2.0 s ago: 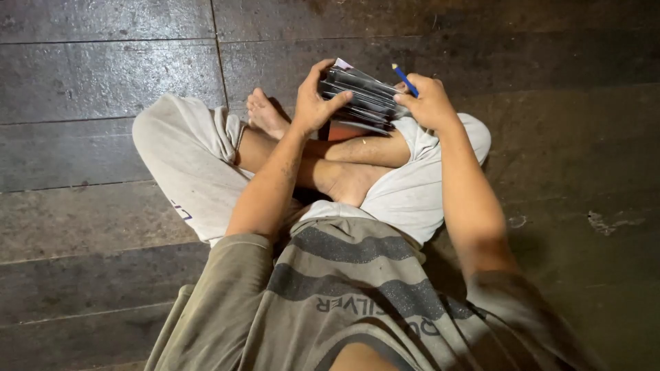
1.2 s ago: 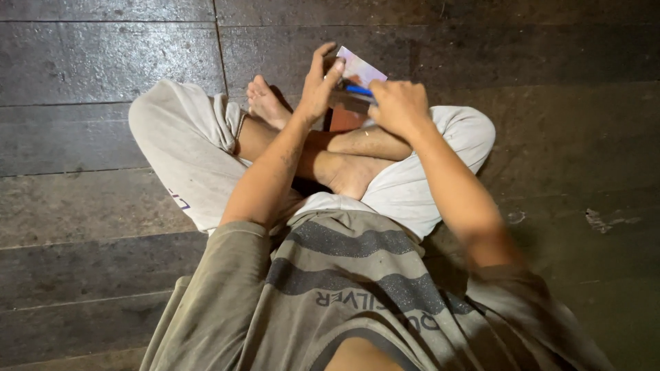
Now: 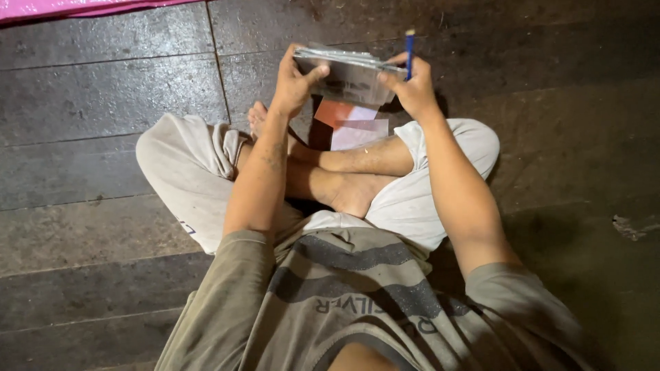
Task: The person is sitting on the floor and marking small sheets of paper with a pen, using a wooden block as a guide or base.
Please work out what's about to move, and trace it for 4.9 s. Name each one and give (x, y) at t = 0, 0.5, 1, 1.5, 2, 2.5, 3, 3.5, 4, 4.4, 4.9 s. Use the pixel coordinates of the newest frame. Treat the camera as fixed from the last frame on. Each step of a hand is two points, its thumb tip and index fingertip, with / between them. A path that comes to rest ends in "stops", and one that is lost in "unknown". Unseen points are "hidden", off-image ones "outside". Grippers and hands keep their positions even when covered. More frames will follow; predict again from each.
blue pencil: (409, 57) (372, 33) (497, 42) (502, 60) (431, 14) (415, 35) (418, 50) (385, 65) (378, 63) (428, 51) (395, 56)
thick stack of square sheets: (349, 77) (346, 83) (428, 66) (433, 74) (377, 59) (372, 62) (377, 77) (357, 66) (356, 69) (360, 72) (353, 71)
plain glossy square sheet: (345, 111) (345, 111) (345, 111) (374, 116) outside outside hidden hidden hidden hidden hidden
plain glossy square sheet: (361, 134) (361, 134) (361, 134) (368, 131) (361, 5) (345, 21) hidden hidden hidden hidden hidden
left hand: (327, 68)/(314, 57) (334, 65)/(319, 53) (346, 83)/(310, 63) (358, 129)/(339, 85) (334, 17)/(332, 27) (313, 15)/(313, 11) (372, 81)/(353, 60) (348, 62)/(330, 39) (342, 48)/(333, 47) (334, 43)/(330, 61) (319, 46)/(323, 54)
right hand: (378, 72)/(385, 66) (379, 58)/(377, 62) (452, 58)/(459, 49) (459, 70)/(462, 64) (391, 48)/(397, 39) (379, 61)/(397, 52) (377, 77)/(390, 67) (360, 90)/(375, 65) (355, 92)/(376, 75) (424, 54)/(397, 54) (375, 56)/(378, 64)

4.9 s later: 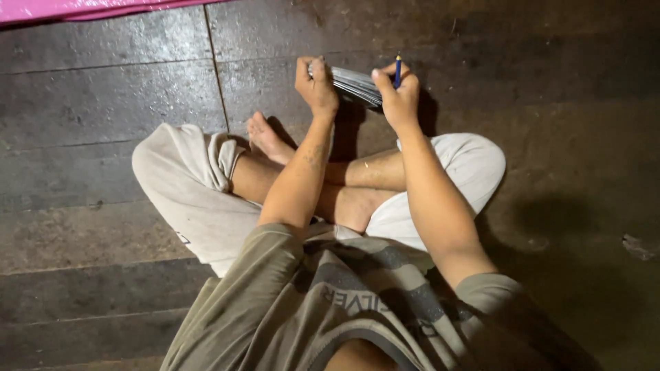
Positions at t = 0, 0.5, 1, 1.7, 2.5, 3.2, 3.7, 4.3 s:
blue pencil: (398, 72) hidden hidden (449, 184) (467, 272) (460, 178) (442, 121) (488, 57)
thick stack of square sheets: (353, 86) (350, 85) (351, 87) (362, 189) (352, 245) (400, 173) (383, 121) (422, 52)
left hand: (317, 60)/(322, 66) (321, 59)/(321, 71) (297, 43)/(318, 50) (345, 194)/(318, 162) (186, 270)/(220, 216) outside outside (318, 15)/outside
right hand: (376, 71)/(380, 79) (359, 99)/(369, 90) (354, 90)/(371, 90) (380, 188)/(384, 171) (373, 261)/(386, 263) (411, 176)/(423, 163) (390, 123)/(402, 110) (431, 55)/(450, 37)

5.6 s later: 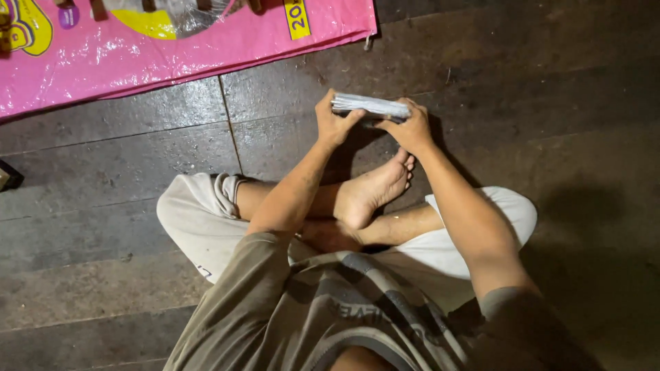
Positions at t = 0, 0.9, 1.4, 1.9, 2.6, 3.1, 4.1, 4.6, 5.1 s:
blue pencil: hidden (428, 88) (484, 64) (515, 65) (520, 45) (503, 41) (376, 106) (383, 110) (391, 114)
thick stack of square sheets: (371, 108) (400, 87) (437, 74) (432, 79) stops
glossy square sheet with dark patch: hidden hidden hidden (462, 74) (461, 66) (446, 54) (333, 155) (335, 162) (338, 163)
small wooden box with peg: hidden hidden hidden (300, 104) (326, 136) (325, 133) (325, 123) stops
left hand: (364, 112)/(347, 105) (367, 46)/(372, 66) outside (287, 116)/(274, 110) (311, 144)/(299, 133) (315, 140)/(293, 110) (302, 137)/(296, 125) stops
right hand: (375, 121)/(389, 110) (402, 100)/(411, 93) (452, 83)/(474, 77) (482, 81)/(492, 77) (492, 64)/(494, 61) (480, 61)/(481, 56) (353, 128)/(355, 115) (353, 132)/(359, 124) (361, 133)/(365, 123)

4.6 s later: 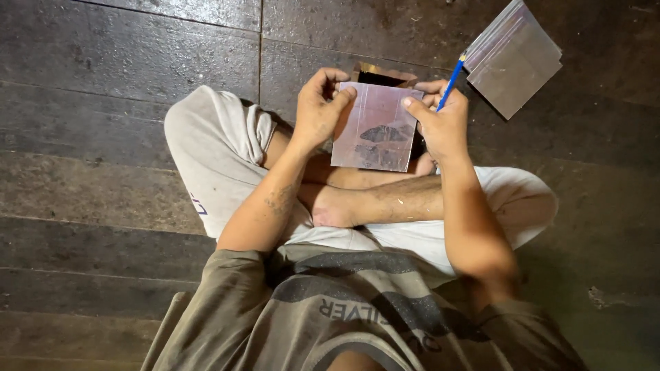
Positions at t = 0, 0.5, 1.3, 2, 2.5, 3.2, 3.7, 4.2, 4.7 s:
blue pencil: (451, 85) (454, 91) (452, 89) (449, 88) (443, 88) (449, 86) (501, 72) (522, 106) (424, 109)
right hand: (407, 98)/(417, 91) (412, 102)/(419, 92) (411, 100)/(419, 97) (414, 97)/(419, 95) (413, 95)/(417, 92) (415, 94)/(420, 93) (459, 84)/(532, 53) (526, 120)/(540, 57) (380, 92)/(394, 99)

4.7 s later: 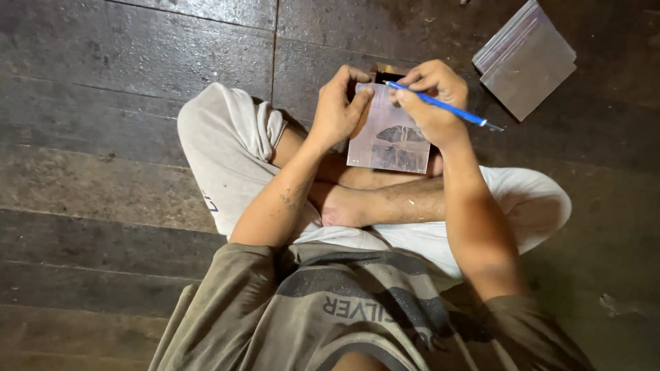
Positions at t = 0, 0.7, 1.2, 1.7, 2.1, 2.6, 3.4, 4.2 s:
blue pencil: (441, 105) (427, 104) (427, 103) (428, 102) (485, 116) (480, 113) (479, 109) (448, 107)
right hand: (397, 88)/(411, 95) (388, 89)/(400, 94) (392, 90)/(399, 94) (389, 90)/(397, 95) (443, 96)/(454, 101) (439, 96)/(451, 100) (442, 93)/(450, 99) (412, 95)/(419, 100)

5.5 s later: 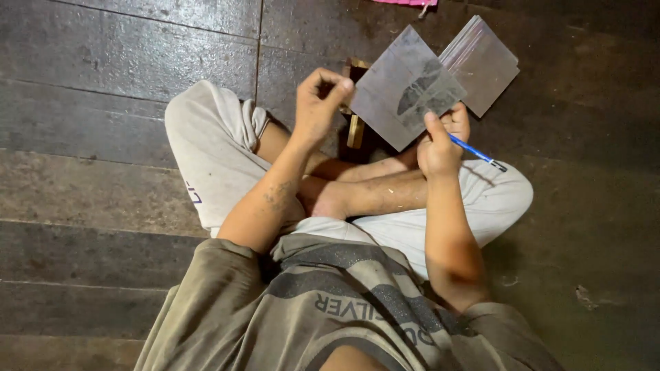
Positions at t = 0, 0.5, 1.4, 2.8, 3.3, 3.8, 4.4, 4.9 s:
blue pencil: (471, 150) (469, 130) (427, 114) (418, 112) (411, 110) (417, 112) (425, 113) (431, 112)
glossy square sheet with dark patch: (406, 89) (396, 96) (362, 116) stops
small wooden box with peg: (358, 82) (349, 79) (368, 72) stops
left hand: (350, 83)/(345, 88) (340, 76)/(328, 75) (342, 87)/(338, 73) (339, 86)/(340, 73) (337, 86)/(338, 70) stops
right hand: (429, 115)/(441, 102) (425, 108)/(449, 76) (388, 102)/(393, 87) (386, 95)/(391, 84) (383, 94)/(387, 83) (385, 95)/(389, 83) (388, 93)/(391, 81) (388, 90)/(391, 80)

